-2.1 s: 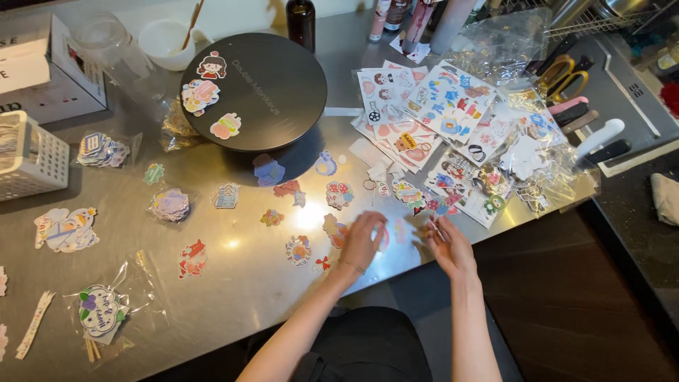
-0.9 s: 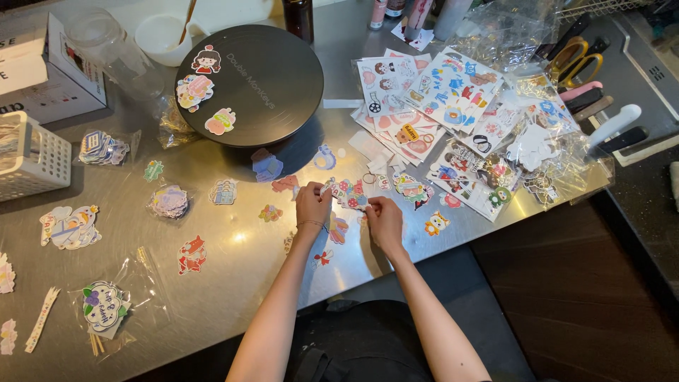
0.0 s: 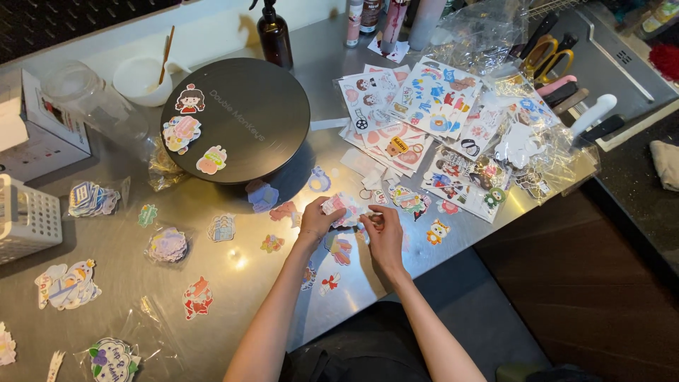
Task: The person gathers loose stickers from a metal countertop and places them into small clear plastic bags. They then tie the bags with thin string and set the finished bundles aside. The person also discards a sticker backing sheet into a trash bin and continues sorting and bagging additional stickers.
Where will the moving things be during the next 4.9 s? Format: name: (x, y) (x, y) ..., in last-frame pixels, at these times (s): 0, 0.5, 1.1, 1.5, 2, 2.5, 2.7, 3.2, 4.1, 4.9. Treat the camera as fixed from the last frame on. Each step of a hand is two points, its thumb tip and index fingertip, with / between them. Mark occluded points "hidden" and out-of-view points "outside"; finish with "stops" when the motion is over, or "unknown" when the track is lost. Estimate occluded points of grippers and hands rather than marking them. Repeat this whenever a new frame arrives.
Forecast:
stack of colorful stickers: (345, 209) (329, 252) (294, 301) (221, 330) (250, 325) (283, 318) (271, 320) (242, 335) (278, 316) (233, 282)
small yellow-orange sticker: (273, 244) (273, 244) (273, 244) (278, 275) (287, 325) (298, 324) hidden hidden hidden hidden
round patterned sticker: (308, 278) (308, 278) (308, 278) (308, 278) (308, 278) (308, 278) (308, 278) (296, 340) (289, 323) hidden
left hand: (346, 210)/(336, 200) (330, 252)/(330, 253) (293, 293)/(281, 292) (215, 325)/(212, 328) (252, 320)/(249, 321) (286, 315)/(286, 311) (267, 320)/(261, 308) (236, 338)/(231, 329) (276, 310)/(274, 299) (227, 308)/(215, 289)
right hand: (360, 219)/(369, 208) (339, 254)/(338, 243) (315, 290)/(309, 276) (256, 326)/(250, 297) (291, 334)/(284, 329) (292, 334)/(289, 323) (293, 306)/(291, 292) (309, 339)/(292, 332) (294, 331)/(281, 312) (244, 281)/(246, 269)

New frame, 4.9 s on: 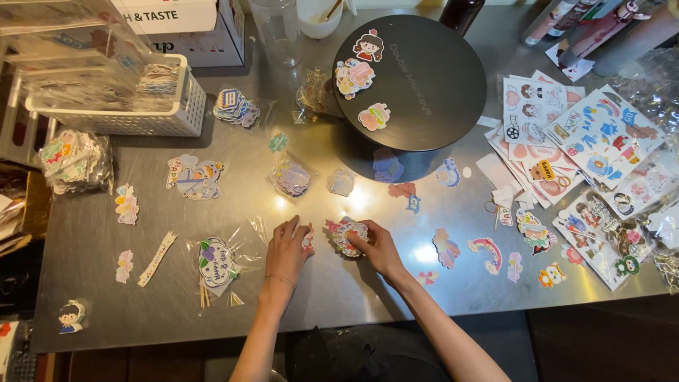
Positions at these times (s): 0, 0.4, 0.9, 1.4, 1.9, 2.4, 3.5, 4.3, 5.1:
stack of colorful stickers: (347, 237) (340, 233) (371, 254) (390, 267) (388, 269) (386, 282) (348, 232) (357, 248) (337, 278)
red and white character sticker: (308, 243) (306, 252) (319, 272) hidden hidden hidden hidden hidden hidden
small red sticker: hidden hidden hidden (321, 278) (323, 272) (366, 310) hidden hidden hidden
small white lettered sticker: (505, 216) (505, 216) (505, 216) (505, 216) (505, 216) (505, 216) (505, 216) (494, 215) (400, 286)
left hand: (312, 253)/(308, 232) (316, 264)/(298, 237) (324, 264)/(312, 252) (372, 257)/(372, 248) (356, 300)/(330, 270) (358, 324)/(367, 313) (348, 234)/(339, 210) (355, 251)/(346, 241) (334, 280)/(325, 270)
right hand: (346, 238)/(348, 227) (342, 235)/(341, 218) (374, 254)/(370, 238) (390, 270)/(397, 249) (392, 269)/(392, 259) (391, 280)/(379, 273) (495, 226)/(508, 219) (486, 225)/(487, 226) (419, 246)/(419, 250)

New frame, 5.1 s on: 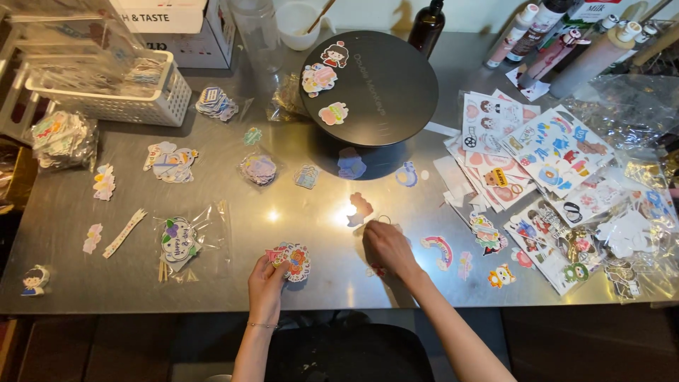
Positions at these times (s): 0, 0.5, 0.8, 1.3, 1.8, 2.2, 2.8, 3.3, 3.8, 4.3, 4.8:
stack of colorful stickers: (291, 261) (245, 248) (239, 249) (216, 243) (260, 242) (309, 236) (296, 235) stops
small stack of blue stickers: (308, 176) (308, 176) (308, 176) (308, 176) (308, 176) (308, 176) (308, 176) (304, 188) (291, 192) (334, 201) (324, 202)
small white lettered sticker: (346, 269) (265, 314) hidden hidden hidden hidden hidden hidden hidden hidden hidden
left hand: (286, 262)/(280, 253) (242, 250)/(238, 242) (232, 249)/(240, 243) (223, 240)/(230, 228) (219, 242)/(227, 224) (183, 231)/(194, 222) (269, 214)/(274, 204) (300, 199)/(301, 177) (301, 198)/(292, 189) (331, 206)/(327, 186) (306, 189)/(322, 190)
right hand: (373, 237)/(372, 241) (281, 314)/(273, 306) (265, 263)/(253, 256) (221, 246)/(246, 226) (257, 245)/(276, 236) (310, 238)/(328, 226) (345, 238)/(345, 231) (427, 258)/(422, 251) (384, 229)/(377, 223) (336, 204)/(338, 184) (319, 209)/(320, 202)

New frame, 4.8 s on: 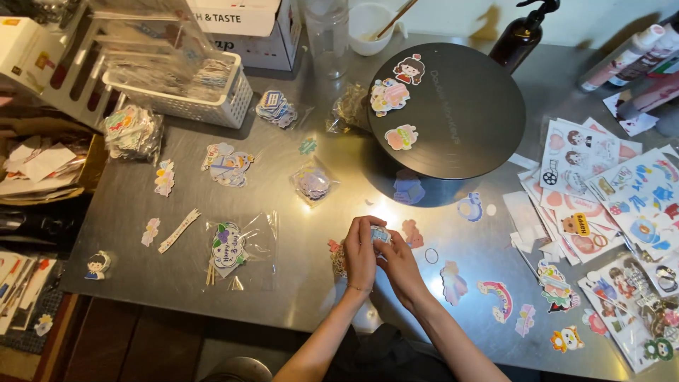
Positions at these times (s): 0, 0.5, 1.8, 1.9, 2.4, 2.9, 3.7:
small stack of blue stickers: (380, 235) (355, 237) (280, 281) (279, 286) (273, 312) (282, 275) (262, 267)
clear bag of birthday toppers with sticks: (231, 247) (231, 247) (248, 241) (255, 235) (259, 230) (258, 230) (260, 237)
left hand: (363, 219)/(380, 222) (308, 228)/(307, 216) (280, 278)/(269, 280) (278, 268)/(268, 265) (283, 266)/(272, 263) (266, 267)/(262, 266) (232, 245)/(234, 232)
right hand: (373, 239)/(374, 229) (354, 240)/(350, 230) (284, 287)/(283, 283) (281, 291)/(282, 279) (268, 316)/(284, 278) (277, 274)/(280, 275) (255, 275)/(265, 262)

